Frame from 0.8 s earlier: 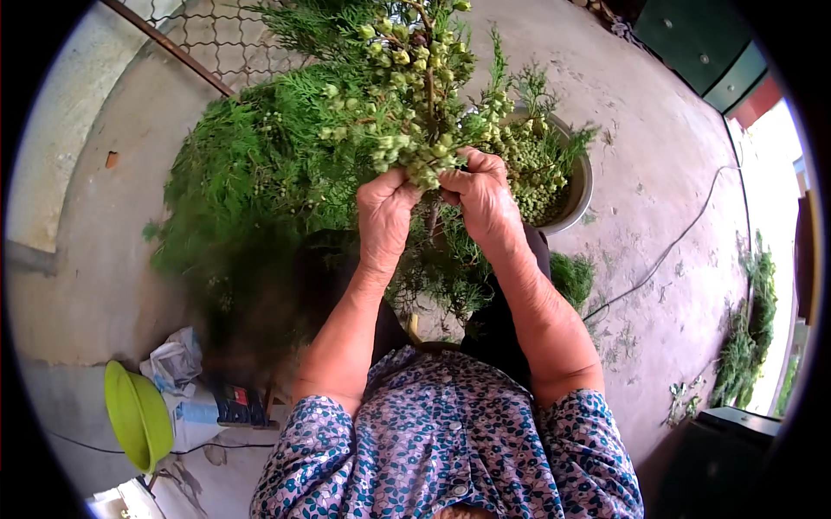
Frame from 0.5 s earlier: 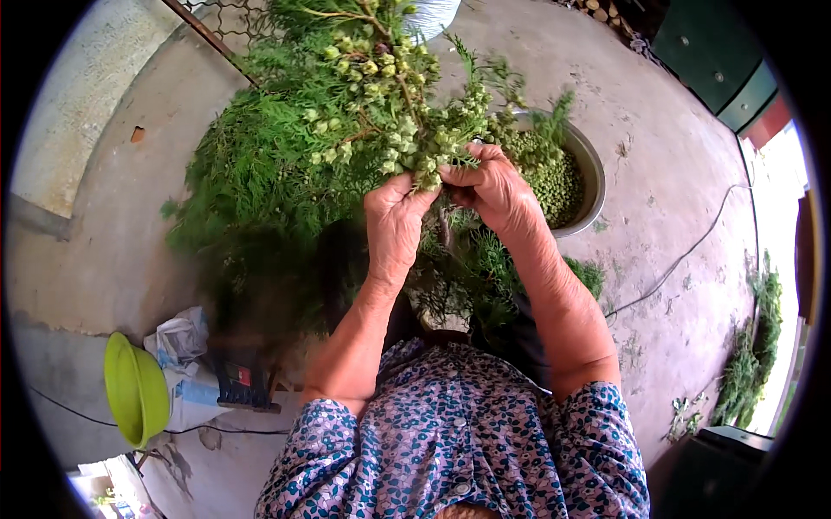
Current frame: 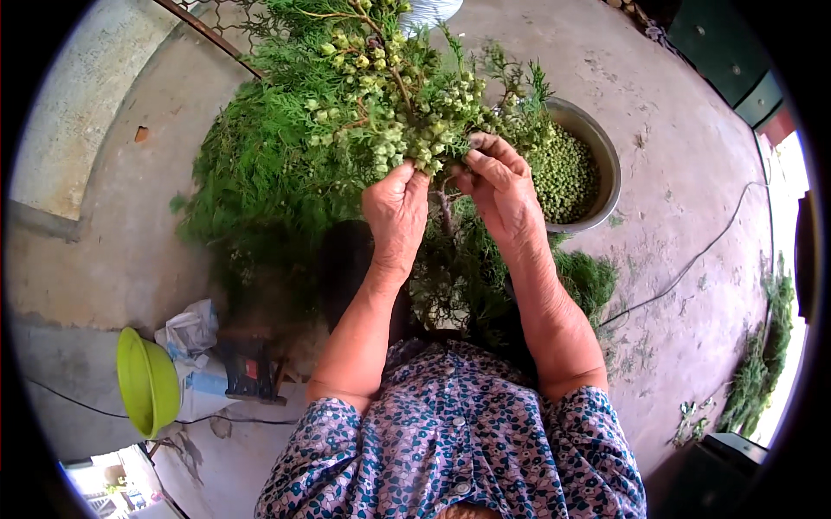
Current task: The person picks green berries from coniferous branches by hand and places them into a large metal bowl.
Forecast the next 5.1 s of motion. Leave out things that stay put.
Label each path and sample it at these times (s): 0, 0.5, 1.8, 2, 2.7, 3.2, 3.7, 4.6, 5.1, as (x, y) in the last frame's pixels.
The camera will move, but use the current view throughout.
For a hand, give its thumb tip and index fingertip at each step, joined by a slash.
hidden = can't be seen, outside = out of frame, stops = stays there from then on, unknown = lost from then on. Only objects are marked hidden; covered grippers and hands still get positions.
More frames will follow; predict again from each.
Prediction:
conifer branch with green berries: (404, 93) (422, 96) (410, 105) (411, 106) (412, 105) (419, 102) (418, 105) stops
left hand: (426, 172)/(426, 174) (439, 166)/(440, 171) (427, 182)/(423, 169) (426, 180)/(419, 173) (420, 177)/(414, 175) (429, 179)/(429, 178) (440, 184)/(434, 183) (455, 205)/(454, 197) (449, 198)/(452, 196)
right hand: (473, 152)/(468, 143) (465, 146)/(455, 152) (442, 175)/(443, 179) (446, 172)/(445, 178) (465, 161)/(456, 170) (441, 187)/(444, 187) (498, 190)/(489, 181) (458, 203)/(465, 177) (456, 198)/(465, 187)

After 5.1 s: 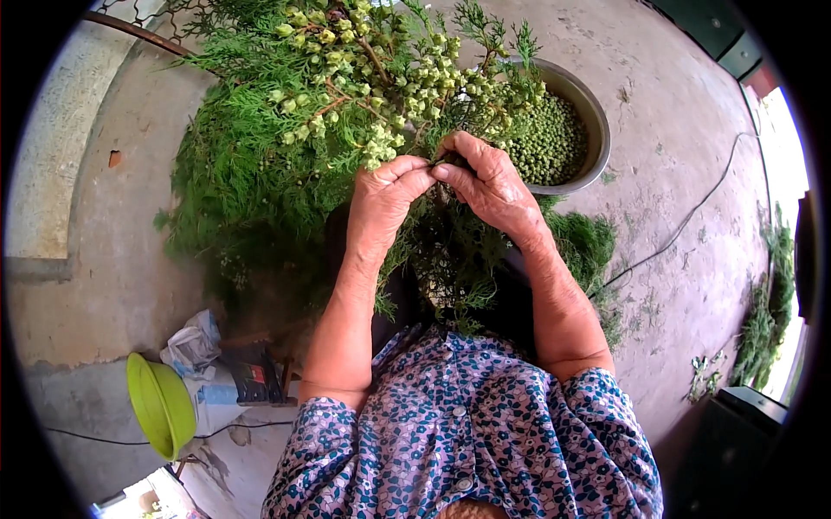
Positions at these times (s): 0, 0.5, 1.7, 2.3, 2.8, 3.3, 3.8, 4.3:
left hand: (430, 172)/(433, 169) (430, 171)/(432, 168) (446, 186)/(437, 175) (430, 187)/(425, 191) (402, 167)/(402, 164) (392, 178)/(390, 175) (388, 196)/(387, 192) (355, 191)/(364, 189)
right hand: (437, 171)/(446, 158) (460, 151)/(449, 153) (454, 162)/(461, 139) (462, 159)/(452, 156) (450, 163)/(448, 148) (502, 153)/(489, 147) (600, 122)/(588, 129) (609, 118)/(595, 120)

